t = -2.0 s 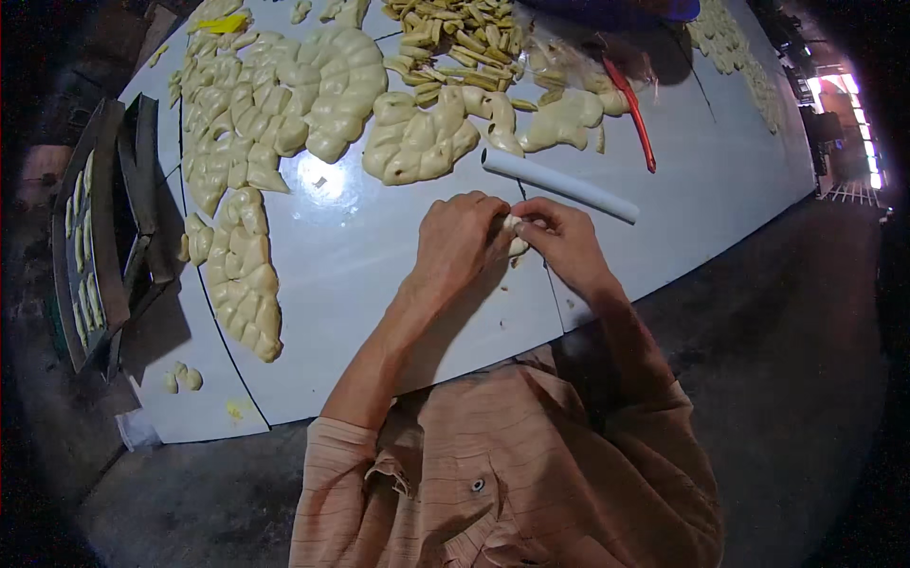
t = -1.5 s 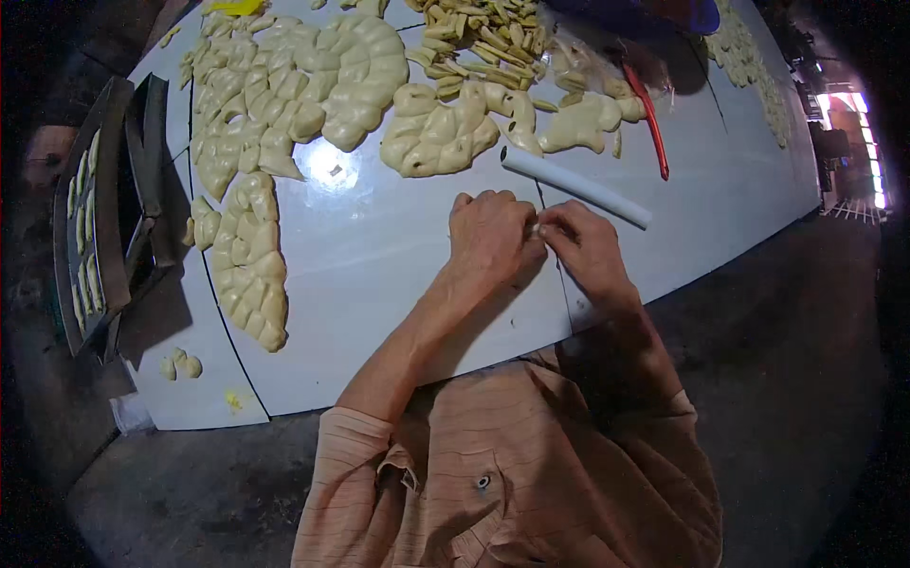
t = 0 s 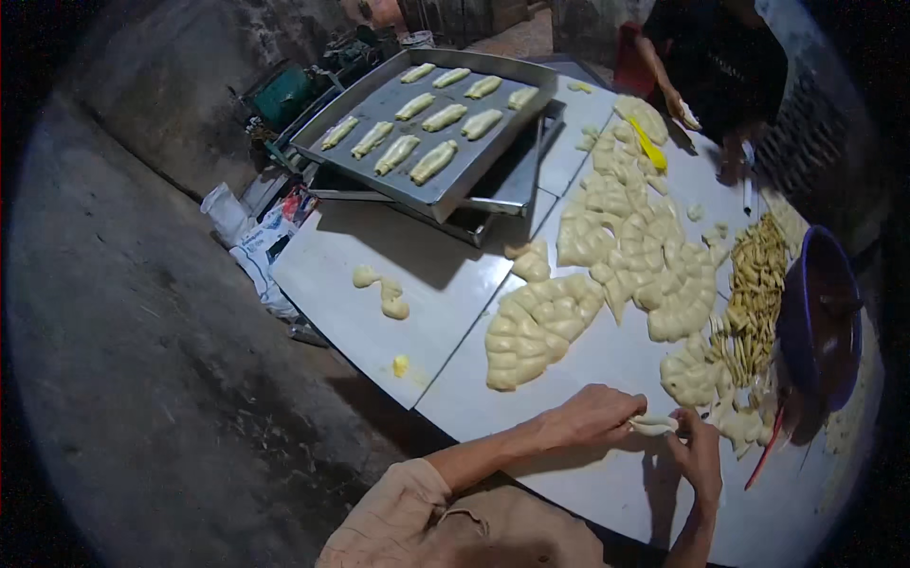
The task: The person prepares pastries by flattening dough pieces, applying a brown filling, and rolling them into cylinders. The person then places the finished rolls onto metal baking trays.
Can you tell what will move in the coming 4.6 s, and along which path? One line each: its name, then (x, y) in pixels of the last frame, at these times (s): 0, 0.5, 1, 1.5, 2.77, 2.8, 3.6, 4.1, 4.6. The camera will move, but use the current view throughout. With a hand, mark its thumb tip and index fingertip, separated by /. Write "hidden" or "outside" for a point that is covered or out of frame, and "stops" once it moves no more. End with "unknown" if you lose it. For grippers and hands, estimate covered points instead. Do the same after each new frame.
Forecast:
rolled pastry: (653, 425) (452, 260) (417, 297) (499, 390) (537, 428) (536, 426) (540, 416) (464, 295) (485, 168)
left hand: (624, 423)/(632, 409) (424, 279)/(434, 259) (391, 305)/(400, 290) (466, 386)/(474, 369) (523, 427)/(532, 407) (523, 426)/(532, 407) (525, 424)/(525, 403) (456, 313)/(456, 284) (478, 191)/(466, 176)
right hand: (670, 433)/(674, 415) (491, 270)/(488, 244) (455, 306)/(453, 285) (531, 409)/(538, 387) (557, 437)/(559, 423) (557, 436)/(559, 423) (558, 426)/(563, 407) (502, 293)/(498, 271) (519, 160)/(509, 153)

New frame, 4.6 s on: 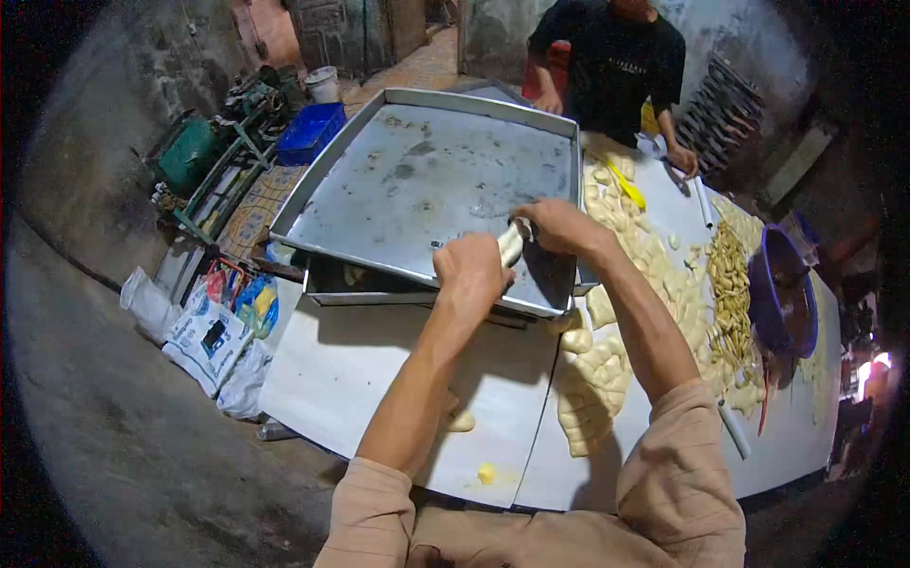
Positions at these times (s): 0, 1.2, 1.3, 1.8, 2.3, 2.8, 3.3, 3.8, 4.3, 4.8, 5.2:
dough piece: (461, 420) (461, 420) (461, 420) (461, 420) (459, 419) (534, 445) (601, 448) (647, 446) (642, 450) (647, 455) (656, 447)
white pipe rolling pin: (734, 430) (734, 430) (734, 430) (734, 430) (734, 430) (734, 430) (734, 430) (734, 430) (734, 430) (720, 422) (648, 457)
left hand: (513, 274)/(490, 257) (419, 433)/(408, 414) (395, 439)/(384, 422) (443, 441)/(434, 424) (421, 416)/(426, 394) (434, 401)/(437, 379) (439, 415)/(439, 386) (627, 496)/(635, 453) (634, 493)/(637, 454) (640, 495)/(643, 460) (633, 448)/(624, 421)
right hand: (537, 229)/(522, 221) (569, 501)/(579, 479) (627, 480)/(646, 458) (686, 464)/(708, 454) (460, 439)/(467, 413) (531, 430)/(521, 428) (658, 460)/(662, 447) (624, 494)/(640, 452) (647, 476)/(649, 447) (719, 442)/(728, 428) (648, 456)/(657, 427)

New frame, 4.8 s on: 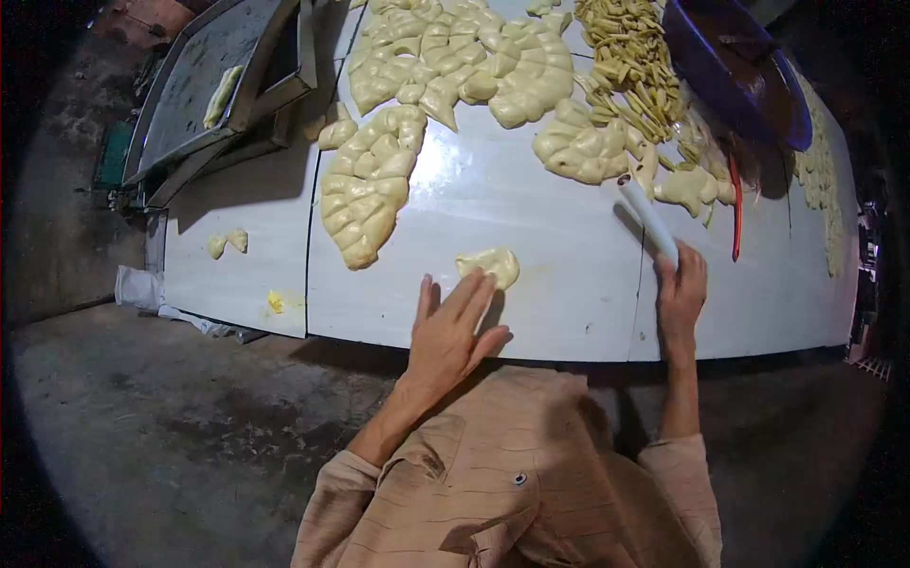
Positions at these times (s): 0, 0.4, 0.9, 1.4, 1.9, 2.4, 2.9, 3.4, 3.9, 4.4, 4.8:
dough piece: (237, 240) (237, 240) (237, 240) (237, 240) (237, 240) (237, 240) (237, 240) (367, 252) (548, 275) (584, 275) (572, 269)
white pipe rolling pin: (653, 224) (497, 272) (485, 216) (500, 292) (492, 257) (481, 192) (548, 178) stops
left hand: (501, 330)/(486, 275) (474, 258)/(452, 219) (490, 168)/(466, 119) (482, 284)/(468, 239) (470, 232)/(449, 193) (467, 132)/(452, 93) (241, 252)/(224, 241) (240, 248)/(228, 230) (252, 255)/(234, 240) (571, 317)/(572, 274) (572, 319)/(562, 264)
right hand: (658, 258)/(673, 238) (514, 271)/(518, 226) (514, 222)/(512, 181) (526, 307)/(522, 265) (517, 245)/(521, 200) (520, 212)/(511, 173) (312, 228)/(302, 200) (269, 251)/(274, 245) (554, 263)/(551, 254) (590, 278)/(592, 249) (575, 315)/(577, 263)

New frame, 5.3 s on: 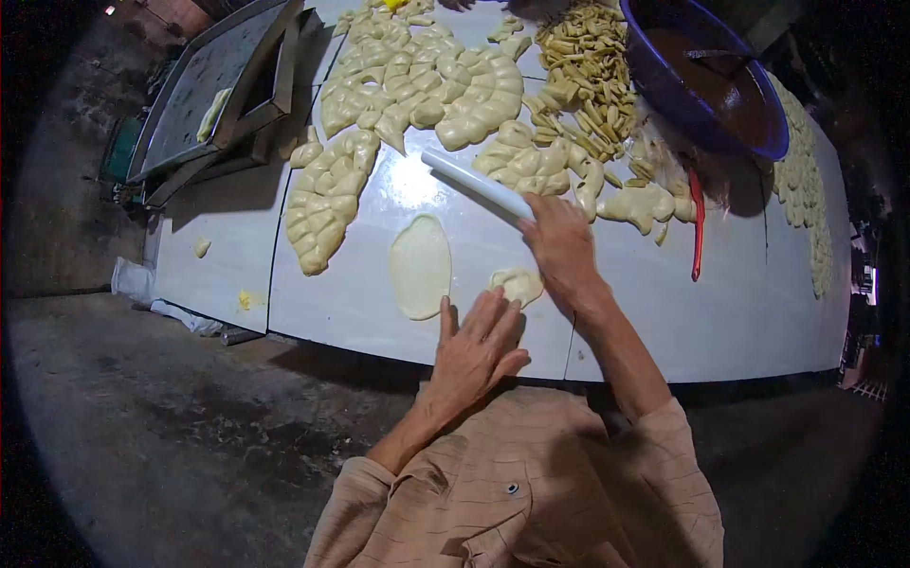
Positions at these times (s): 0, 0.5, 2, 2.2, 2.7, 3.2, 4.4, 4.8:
white pipe rolling pin: (486, 189) (517, 278) (518, 294) (522, 267) (503, 214) (598, 223) stops
left hand: (523, 355)/(512, 300) (493, 265)/(473, 222) (508, 301)/(486, 253) (506, 248)/(489, 205) (498, 164)/(471, 120) (527, 268)/(513, 216) (416, 286)/(390, 231) (430, 279)/(392, 227)
right hand: (527, 228)/(528, 198) (550, 268)/(557, 229) (544, 292)/(555, 252) (553, 244)/(566, 203) (535, 239)/(534, 197) (541, 265)/(552, 217) (665, 257)/(685, 238) (717, 255)/(720, 246)

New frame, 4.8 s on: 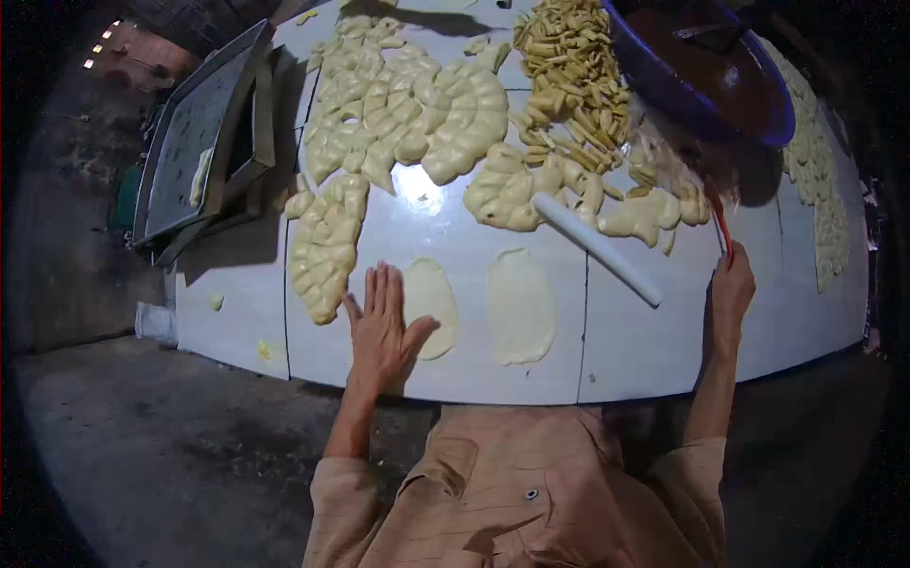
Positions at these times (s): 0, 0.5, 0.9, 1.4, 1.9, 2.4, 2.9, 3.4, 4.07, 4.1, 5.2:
red spatula: (719, 224) (708, 81) (682, 93) (695, 100) (664, 187) (556, 320) (567, 326) (563, 348) (568, 346) (569, 346) (685, 105)
left hand: (432, 316)/(388, 268) (400, 332)/(350, 298) (397, 347)/(347, 329) (395, 347)/(341, 327) (396, 334)/(342, 314) (403, 336)/(350, 316) unknown
right hand: (725, 250)/(728, 240) (731, 111)/(728, 96) (695, 101)/(693, 94) (705, 103)/(702, 108) (679, 186)/(667, 177) (592, 318)/(590, 302) (594, 335)/(596, 319) (588, 363)/(593, 347) (590, 366)/(599, 350) (590, 364)/(599, 348) (694, 107)/(688, 99)

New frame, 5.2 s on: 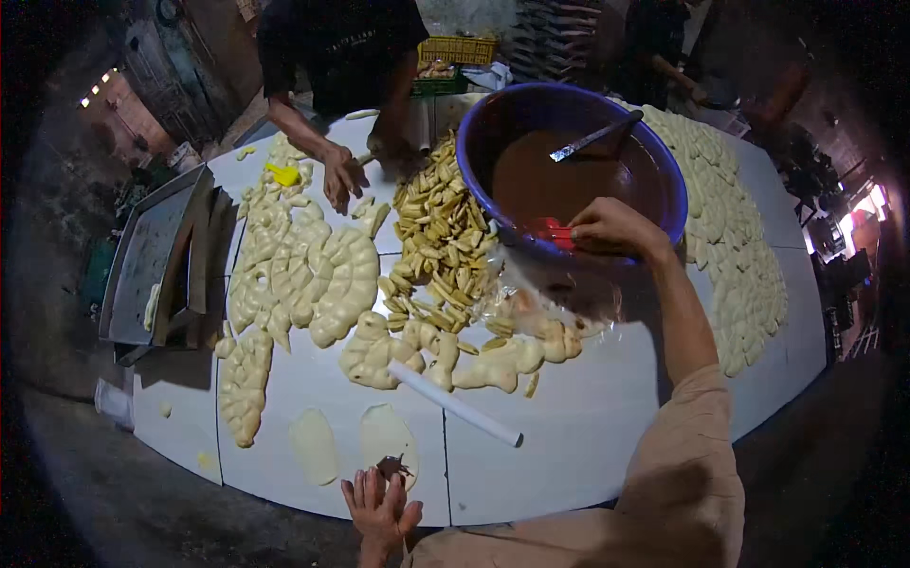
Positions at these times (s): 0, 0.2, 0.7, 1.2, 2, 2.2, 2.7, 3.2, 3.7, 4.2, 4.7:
red spatula: (563, 236) (572, 233) (546, 245) (345, 448) (337, 450) (348, 448) (597, 254) (615, 287) (588, 360) stops
banana slices: hidden hidden hidden hidden hidden hidden hidden hidden hidden (477, 271) (456, 363)
left hand: (415, 500)/(396, 477) (412, 498)/(388, 472) (418, 498)/(390, 472) (385, 490)/(340, 461) (371, 492)/(335, 456) (371, 494)/(339, 459) (358, 492)/(344, 470) (352, 494)/(346, 478) (349, 503)/(334, 483) stops
right hand: (576, 233)/(574, 224) (582, 232)/(577, 233) (566, 242)/(559, 240) (375, 437)/(373, 423) (366, 450)/(368, 434) (377, 449)/(379, 434) (616, 283)/(615, 257) (627, 310)/(630, 300) (516, 320)/(527, 298) (471, 279)/(485, 271) (449, 370)/(458, 355)

